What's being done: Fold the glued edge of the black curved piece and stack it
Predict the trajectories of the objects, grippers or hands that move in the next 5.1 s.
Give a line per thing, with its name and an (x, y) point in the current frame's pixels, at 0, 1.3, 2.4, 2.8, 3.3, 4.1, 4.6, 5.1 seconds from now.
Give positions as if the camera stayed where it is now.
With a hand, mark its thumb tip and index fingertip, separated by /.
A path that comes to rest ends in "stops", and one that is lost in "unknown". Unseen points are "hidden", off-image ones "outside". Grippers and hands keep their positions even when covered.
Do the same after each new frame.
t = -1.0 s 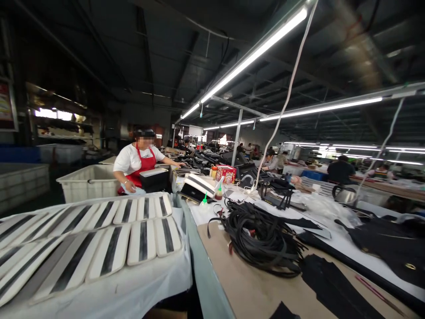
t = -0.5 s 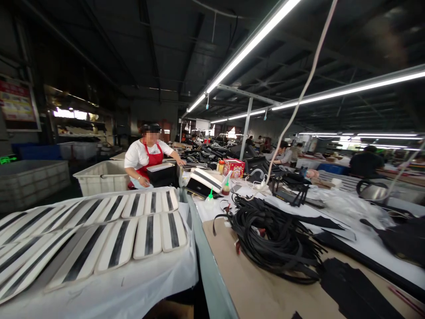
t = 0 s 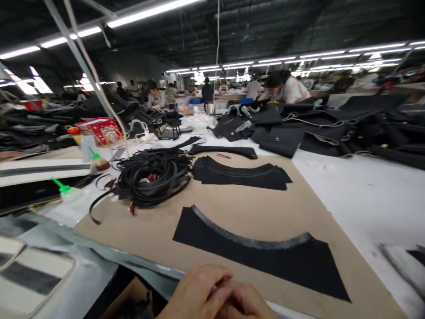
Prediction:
left hand: (226, 287)/(235, 276) (241, 237)/(241, 239) (234, 234)/(235, 236) (234, 233)/(235, 236) (234, 234)/(235, 236) (234, 235)/(233, 230) (244, 242)/(256, 246) (246, 254)/(261, 244)
right hand: (213, 306)/(213, 310) (269, 247)/(269, 255) (263, 240)/(264, 249) (263, 240)/(263, 248) (263, 241)/(264, 249) (261, 242)/(264, 242) (263, 242)/(266, 239) (280, 241)/(287, 251)

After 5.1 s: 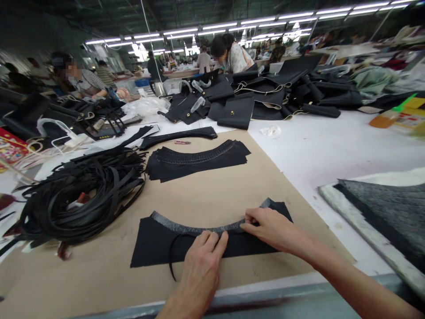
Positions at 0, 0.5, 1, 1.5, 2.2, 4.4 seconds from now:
left hand: (213, 252)/(228, 233) (215, 248)/(233, 230) (222, 247)/(237, 232) (235, 247)/(249, 226) (240, 242)/(253, 223) (208, 253)/(217, 246)
right hand: (244, 222)/(252, 229) (249, 222)/(251, 226) (247, 222)/(254, 220) (268, 214)/(270, 213) (269, 212)/(269, 209) (235, 243)/(225, 238)

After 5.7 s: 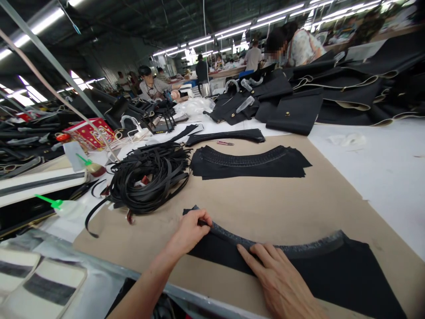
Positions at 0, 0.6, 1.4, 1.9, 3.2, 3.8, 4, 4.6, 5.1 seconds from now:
black curved piece with glued edge: (278, 268) (278, 268) (278, 268) (278, 268) (250, 265) (245, 259) (246, 259) (229, 254) (218, 253)
thin black strip: (272, 254) (269, 252) (261, 253) (258, 252) (250, 253) hidden hidden hidden hidden
left hand: (206, 228)/(211, 227) (206, 226)/(210, 226) (198, 218)/(200, 213) (197, 217)/(198, 212) (191, 217)/(199, 207) (191, 214)/(196, 217) (190, 213)/(197, 218) (180, 222)/(192, 218) (179, 224)/(190, 219)
right hand: (268, 274)/(238, 247) (260, 270)/(238, 247) (232, 254)/(214, 235) (231, 255)/(213, 234) (203, 224)/(204, 212) (203, 221)/(197, 220) (205, 223)/(197, 223) (205, 228)/(194, 219) (201, 224)/(191, 213)

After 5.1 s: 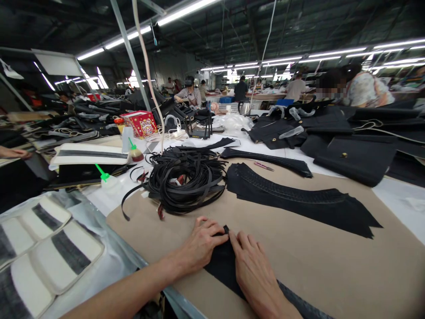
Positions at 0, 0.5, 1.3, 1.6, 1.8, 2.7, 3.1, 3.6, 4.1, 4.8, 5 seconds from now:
black curved piece with glued edge: (269, 300) (263, 298) outside outside outside outside outside outside outside outside outside
left hand: (219, 242)/(233, 240) (215, 242)/(229, 241) (238, 248)/(248, 247) (240, 250)/(253, 260) (243, 252)/(255, 264) (242, 266)/(260, 271) (246, 269)/(265, 273) (260, 293)/(277, 290) (277, 297)/(298, 305) outside/(307, 313) outside/(307, 313)
right hand: (243, 251)/(229, 233) (237, 247)/(224, 227) (251, 260)/(245, 251) (260, 267)/(254, 263) (263, 271)/(256, 266) (277, 287)/(269, 288) (283, 293)/(275, 295) (287, 300)/(285, 303) (302, 314)/(301, 318) outside outside

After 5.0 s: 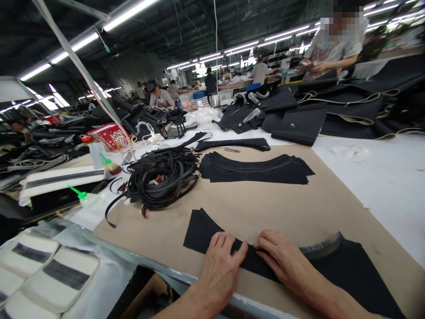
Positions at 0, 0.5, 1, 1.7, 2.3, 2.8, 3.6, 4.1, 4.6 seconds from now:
black curved piece with glued edge: (274, 269) (268, 273) (266, 273) (269, 275) (277, 281) (282, 286) stops
left hand: (239, 258)/(250, 243) (236, 252)/(247, 247) (244, 250)/(260, 255) (250, 262)/(263, 259) (266, 263)/(282, 268) (267, 278)/(284, 271) (289, 275)/(303, 281) (294, 282)/(302, 269) (306, 282)/(324, 282)
right hand: (259, 250)/(256, 255) (250, 252)/(249, 253) (268, 259)/(263, 261) (280, 268)/(281, 273) (289, 271)/(291, 274) (297, 274)/(301, 277) (311, 277)/(311, 283) (320, 283)/(318, 280) (332, 284)/(328, 283)

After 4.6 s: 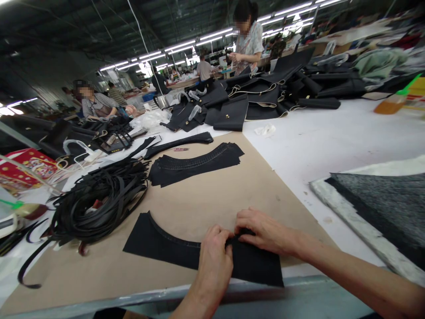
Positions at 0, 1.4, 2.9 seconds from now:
left hand: (226, 245)/(237, 239) (246, 240)/(256, 236) (250, 242)/(257, 226)
right hand: (242, 238)/(239, 238) (259, 231)/(257, 232) (270, 227)/(259, 228)

